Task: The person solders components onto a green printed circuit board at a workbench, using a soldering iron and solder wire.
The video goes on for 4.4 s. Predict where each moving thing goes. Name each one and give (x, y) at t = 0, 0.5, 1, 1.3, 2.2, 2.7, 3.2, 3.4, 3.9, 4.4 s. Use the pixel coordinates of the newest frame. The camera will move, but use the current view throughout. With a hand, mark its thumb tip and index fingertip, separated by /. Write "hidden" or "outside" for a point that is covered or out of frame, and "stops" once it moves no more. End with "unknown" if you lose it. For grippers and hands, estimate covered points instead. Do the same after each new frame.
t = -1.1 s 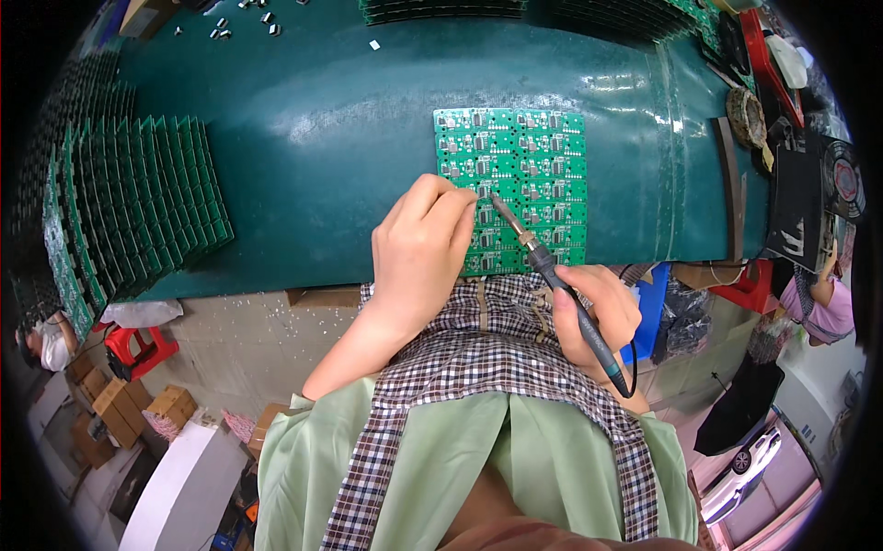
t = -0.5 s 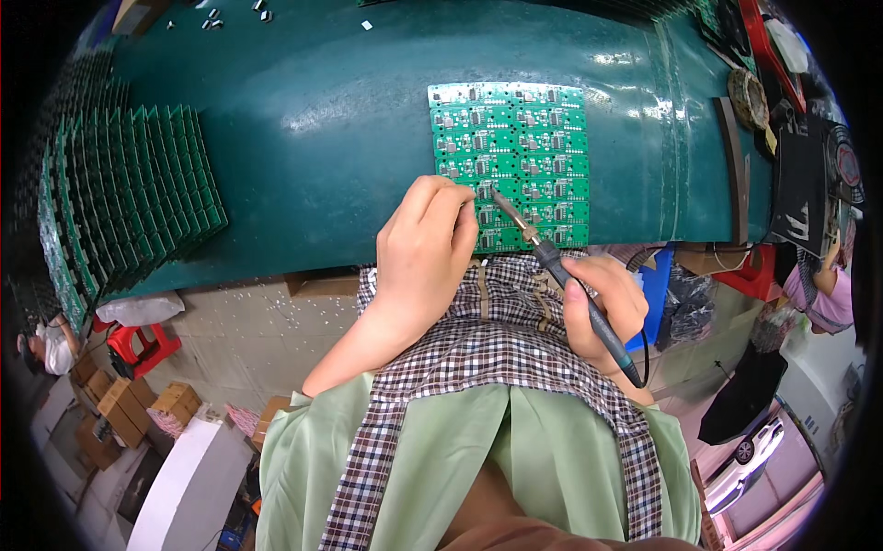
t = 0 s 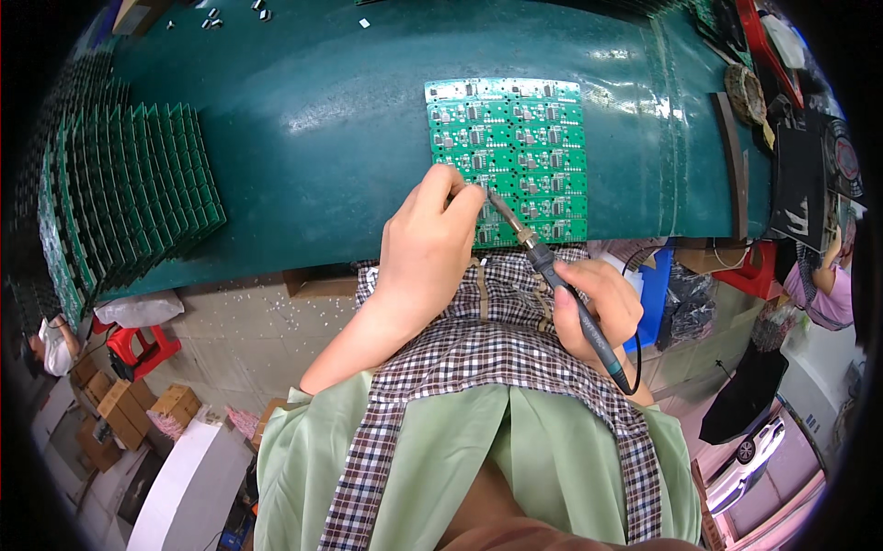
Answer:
green printed circuit board panel: (508, 161) (508, 161) (508, 161) (508, 161) (508, 161) (508, 161) (435, 218) (167, 295) (84, 169) (92, 165)
soldering iron: (556, 278) (564, 289) (554, 284) (549, 288) (552, 300) (632, 225) (651, 216) (628, 183) (636, 185) (653, 190)
left hand: (472, 204)/(475, 194) (463, 219)/(461, 210) (467, 214)/(467, 206) (462, 219)/(466, 214) (474, 228)/(475, 220) (417, 201)/(410, 180) (352, 258)/(354, 217) (160, 332)/(150, 298) (69, 237)/(69, 218) (72, 221)/(90, 216)
right hand: (555, 284)/(563, 264) (568, 293)/(573, 276) (555, 287)/(560, 271) (552, 292)/(557, 276) (555, 302)/(557, 289) (601, 241)/(627, 209) (621, 221)/(636, 187) (607, 184)/(606, 164) (617, 183)/(613, 164) (638, 182)/(634, 164)

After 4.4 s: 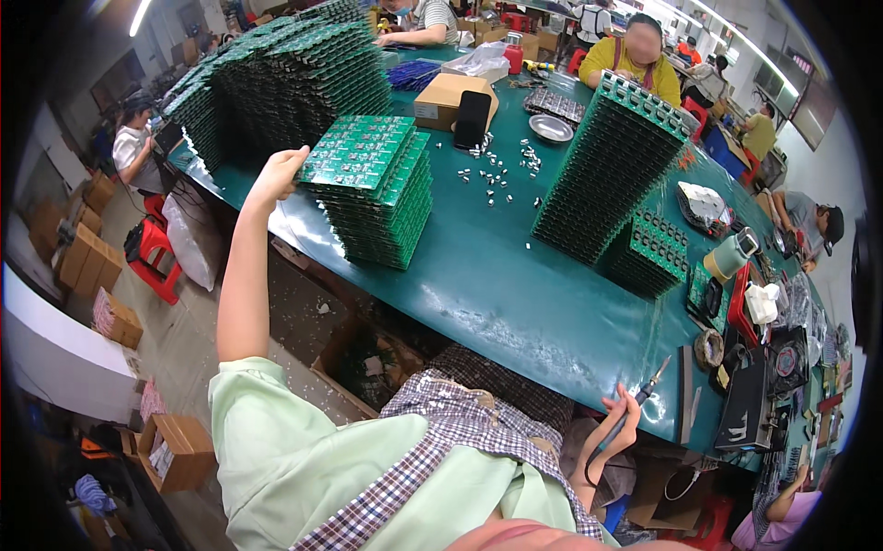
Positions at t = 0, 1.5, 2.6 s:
soldering iron: (631, 408) (680, 320) (729, 315)
left hand: (308, 147)/(312, 162) (292, 151)/(298, 164) (500, 351)/(512, 323)
right hand: (623, 401)/(624, 390) (666, 317)/(672, 301) (730, 310)/(731, 298)

